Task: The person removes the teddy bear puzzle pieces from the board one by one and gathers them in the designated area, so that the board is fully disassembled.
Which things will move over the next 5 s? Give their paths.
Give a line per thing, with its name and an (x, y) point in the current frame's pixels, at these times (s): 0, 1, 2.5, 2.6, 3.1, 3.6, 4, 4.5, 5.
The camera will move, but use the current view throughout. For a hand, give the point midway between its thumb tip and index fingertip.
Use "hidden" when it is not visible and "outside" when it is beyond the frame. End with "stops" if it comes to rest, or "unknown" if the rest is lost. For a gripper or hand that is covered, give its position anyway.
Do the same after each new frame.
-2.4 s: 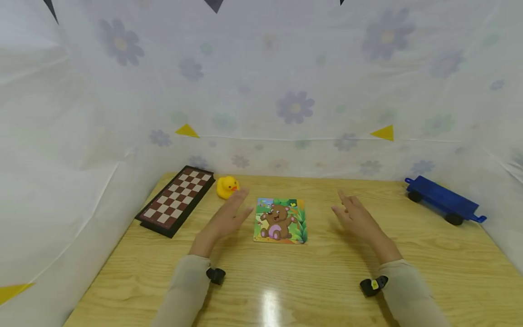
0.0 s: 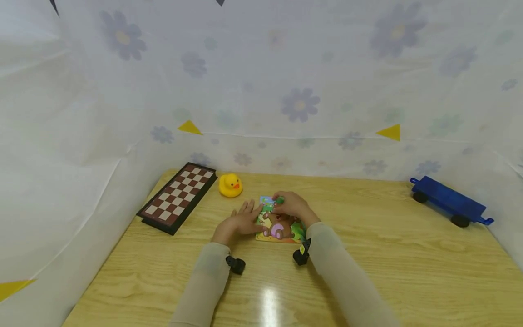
blue sky and green foliage corner puzzle piece: (267, 203) (267, 203) (267, 203) (267, 203) (268, 202) (270, 203) (271, 203) (277, 201) (305, 198)
right hand: (273, 205) (272, 205) (271, 205) (271, 204) (273, 201) (275, 201) (276, 199) (283, 197) (310, 193)

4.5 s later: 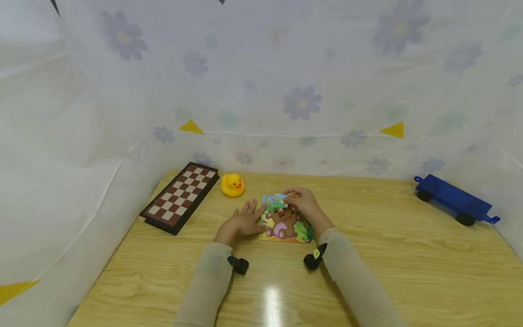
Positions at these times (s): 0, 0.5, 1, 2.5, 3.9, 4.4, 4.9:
blue sky and green foliage corner puzzle piece: (279, 201) (308, 197) (324, 197) stops
right hand: (285, 196) (313, 192) (330, 191) (333, 190) (295, 199) (290, 202) (288, 203)

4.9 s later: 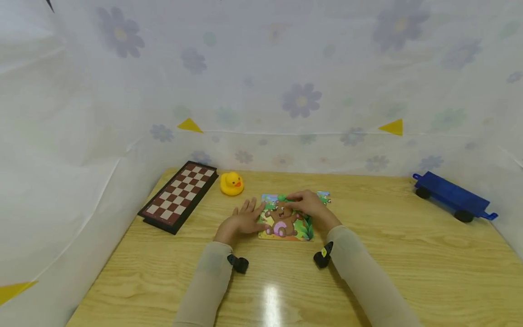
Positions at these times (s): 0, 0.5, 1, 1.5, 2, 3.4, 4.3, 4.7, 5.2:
right hand: (287, 202) (285, 203) (284, 204) (285, 202) (286, 201) (291, 198) (291, 196) (291, 196) (299, 196)

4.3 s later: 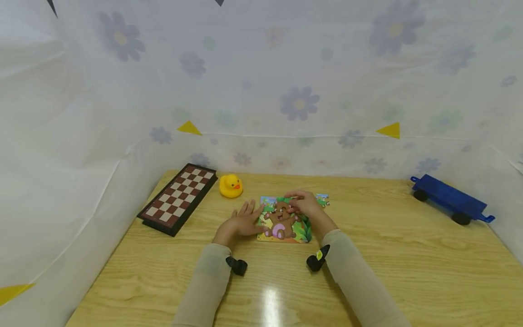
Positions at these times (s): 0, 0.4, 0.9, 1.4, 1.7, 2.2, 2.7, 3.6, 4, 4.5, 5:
brown bear head puzzle piece: (284, 204) (285, 203) (290, 203) (310, 199) (327, 197) (341, 199) stops
right hand: (289, 198) (290, 198) (298, 198) (319, 194) (334, 192) (348, 193) (348, 194) (349, 193) (348, 192) (334, 194) (311, 201)

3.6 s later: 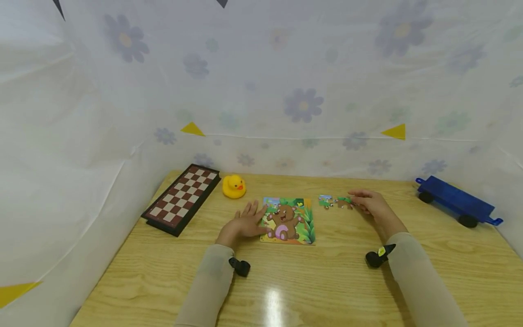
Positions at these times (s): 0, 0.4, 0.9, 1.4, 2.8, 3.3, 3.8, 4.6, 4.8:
right hand: (353, 194) (351, 193) (337, 195) (314, 202) (305, 208) stops

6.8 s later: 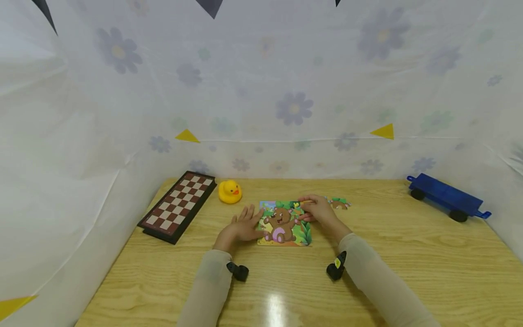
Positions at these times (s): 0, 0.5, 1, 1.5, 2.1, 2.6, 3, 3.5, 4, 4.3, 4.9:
green corner puzzle piece with yellow butterfly: (297, 208) (298, 207) (310, 204) (337, 198) (359, 200) stops
right hand: (303, 203) (304, 201) (317, 198) (344, 192) (365, 194) (367, 197) (369, 197) (368, 197) (365, 192) (352, 191) (317, 200)

